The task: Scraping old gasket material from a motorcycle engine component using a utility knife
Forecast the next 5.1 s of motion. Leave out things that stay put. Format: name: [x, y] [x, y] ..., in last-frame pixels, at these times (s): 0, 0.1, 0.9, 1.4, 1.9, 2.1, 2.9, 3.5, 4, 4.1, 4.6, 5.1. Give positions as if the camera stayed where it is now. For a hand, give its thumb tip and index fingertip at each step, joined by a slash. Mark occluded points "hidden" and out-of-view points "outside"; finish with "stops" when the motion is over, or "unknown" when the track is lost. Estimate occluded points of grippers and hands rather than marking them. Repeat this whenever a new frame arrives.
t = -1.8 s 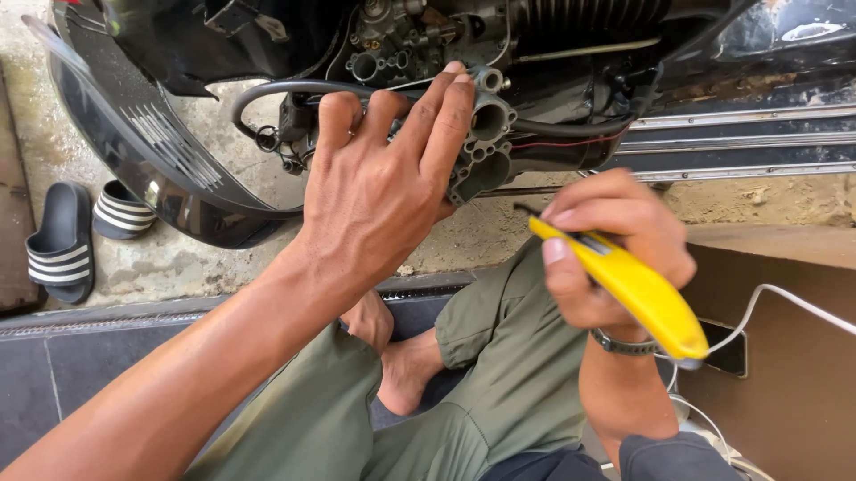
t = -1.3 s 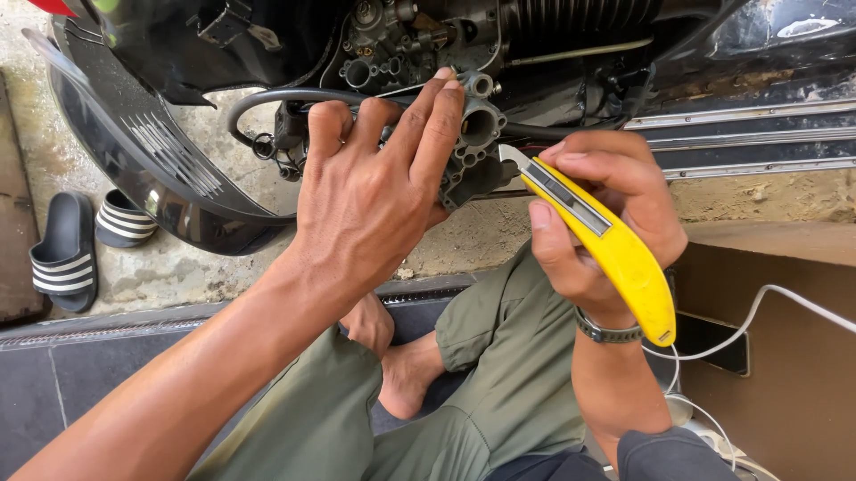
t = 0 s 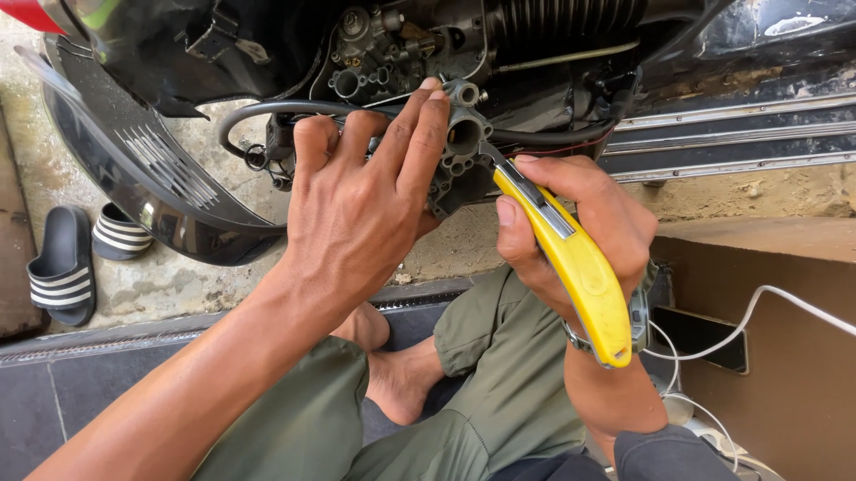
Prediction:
yellow utility knife: [572, 255] [568, 253] [587, 232] [613, 206] [627, 209] [644, 161] [647, 185] [630, 201] [621, 216] [616, 219] [608, 223] [600, 229]
left hand: [397, 145]/[432, 93] [399, 145]/[435, 92] [431, 218]/[431, 91] [431, 213]/[435, 95] [422, 209]/[436, 96] [418, 191]/[437, 99] [420, 202]/[435, 97] [411, 186]/[432, 99] [420, 192]/[436, 100] [422, 201]/[436, 96] [417, 191]/[436, 98] [416, 188]/[436, 97]
right hand: [509, 198]/[527, 168] [512, 194]/[528, 168] [519, 201]/[534, 175] [518, 164]/[541, 126] [526, 174]/[573, 142] [541, 158]/[596, 99] [548, 164]/[590, 135] [540, 177]/[559, 129] [534, 181]/[573, 150] [523, 185]/[570, 159] [518, 183]/[564, 165] [509, 181]/[544, 163]

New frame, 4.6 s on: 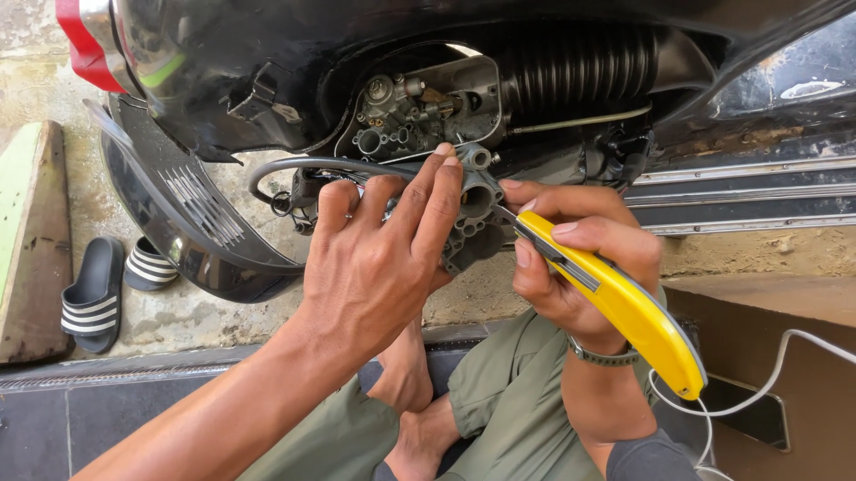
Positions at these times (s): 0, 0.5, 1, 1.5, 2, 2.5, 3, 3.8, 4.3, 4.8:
yellow utility knife: [618, 294] [610, 299] [602, 307] [605, 306] [606, 303] [606, 304] [609, 304] [623, 304] [640, 298] [636, 309]
grey metal carburetor body: [468, 211] [468, 211] [469, 212] [469, 213] [470, 212] [469, 213] [469, 213] [477, 214] [490, 212] [492, 211]
left hand: [430, 245]/[449, 164] [430, 242]/[449, 163] [416, 227]/[448, 163] [407, 214]/[448, 162] [415, 213]/[447, 164] [414, 207]/[447, 166] [411, 210]/[448, 165] [432, 198]/[457, 164] [448, 190]/[471, 163] [451, 188]/[472, 162]
right hand: [527, 249]/[572, 235] [518, 245]/[552, 230] [517, 247]/[553, 237] [519, 250]/[550, 237] [520, 248]/[553, 236] [520, 247]/[550, 237] [521, 250]/[553, 237] [532, 250]/[561, 234] [542, 246]/[572, 229] [542, 250]/[572, 234]

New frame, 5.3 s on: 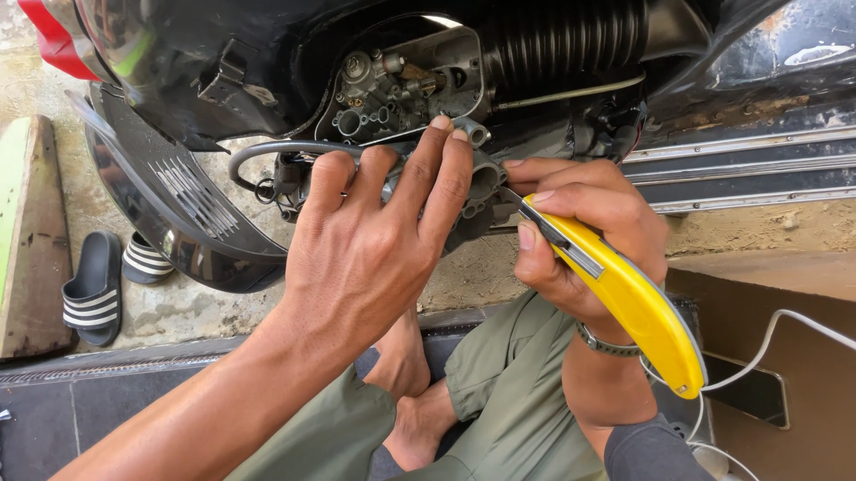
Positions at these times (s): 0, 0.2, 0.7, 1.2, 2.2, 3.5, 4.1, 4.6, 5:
yellow utility knife: [622, 285] [626, 289] [635, 283] [652, 261] [633, 280] [643, 275] [676, 215] [693, 191] [666, 234]
right hand: [524, 221]/[543, 202] [526, 224]/[543, 207] [532, 227]/[549, 204] [534, 224]/[547, 200] [535, 219]/[557, 193] [528, 233]/[548, 194] [534, 206]/[557, 193] [582, 189]/[555, 197] [558, 199]/[567, 171]

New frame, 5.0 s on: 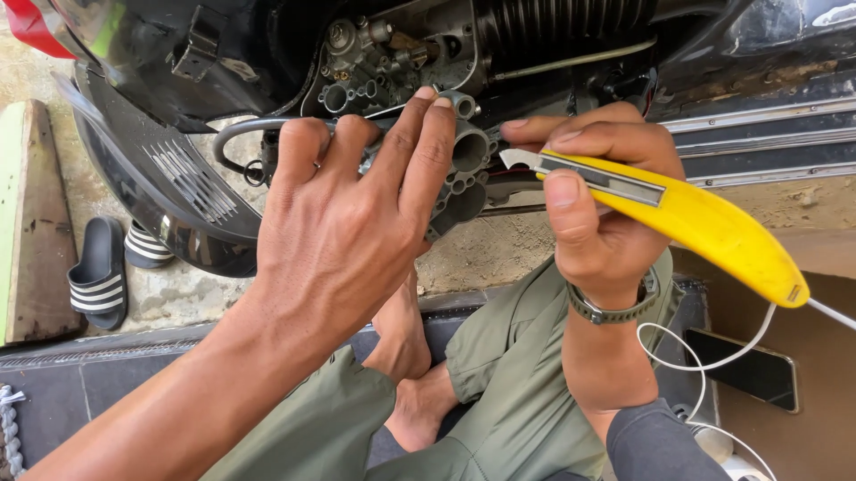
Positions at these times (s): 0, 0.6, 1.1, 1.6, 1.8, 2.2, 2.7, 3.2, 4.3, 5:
yellow utility knife: [675, 211] [658, 216] [655, 230] [684, 198] [666, 212] [648, 223] [660, 218] [645, 240] [652, 227] [648, 235]
left hand: [401, 145]/[433, 99] [396, 148]/[434, 97] [400, 149]/[430, 97] [398, 145]/[432, 95] [402, 143]/[432, 95] [398, 142]/[432, 94] [410, 143]/[438, 94] [406, 144]/[438, 94] [418, 143]/[445, 96] [416, 144]/[444, 93]
right hand: [557, 174]/[568, 143] [531, 172]/[546, 152] [523, 172]/[548, 158] [560, 175]/[598, 142] [542, 181]/[587, 150] [529, 197]/[564, 158] [553, 202]/[566, 167] [536, 206]/[558, 173] [541, 203]/[563, 173] [538, 201]/[552, 179]

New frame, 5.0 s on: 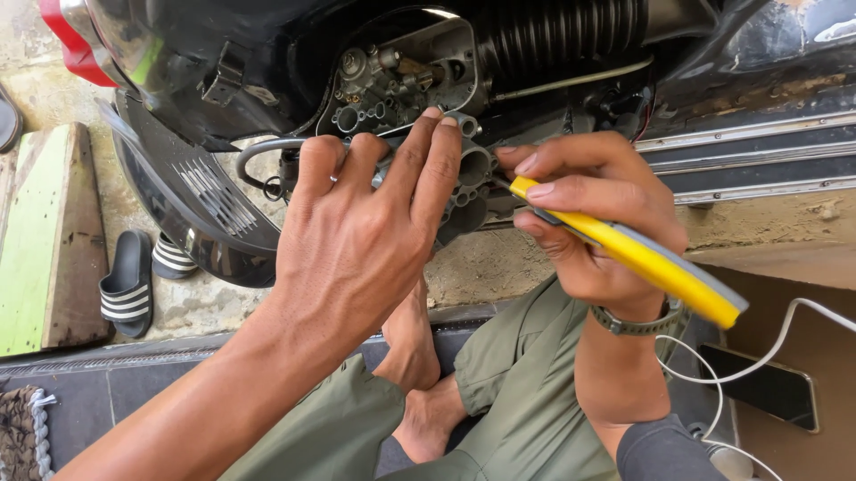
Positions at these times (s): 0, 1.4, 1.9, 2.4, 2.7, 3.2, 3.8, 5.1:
yellow utility knife: [629, 246] [613, 258] [620, 251] [611, 247] [615, 247] [622, 247] [614, 253] [641, 235]
right hand: [527, 215]/[538, 195] [515, 213]/[556, 189] [517, 211]/[551, 188] [509, 210]/[549, 184] [510, 211]/[546, 186] [515, 214]/[546, 183] [513, 216]/[545, 190] [536, 213]/[552, 182]

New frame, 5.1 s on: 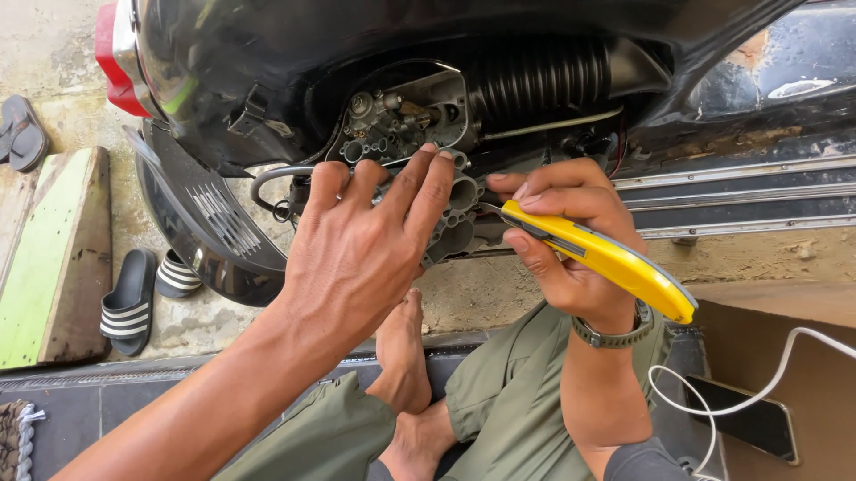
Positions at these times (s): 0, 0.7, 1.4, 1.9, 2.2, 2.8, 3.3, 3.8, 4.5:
yellow utility knife: [599, 254] [587, 264] [590, 251] [588, 262] [586, 265] [588, 271] [585, 271] [624, 270] [574, 281]
right hand: [513, 233]/[526, 208] [500, 231]/[522, 209] [520, 233]/[531, 203] [512, 236]/[537, 200] [508, 234]/[541, 206] [514, 239]/[543, 211] [511, 241]/[539, 211] [546, 252]/[560, 222] [512, 245]/[521, 219]

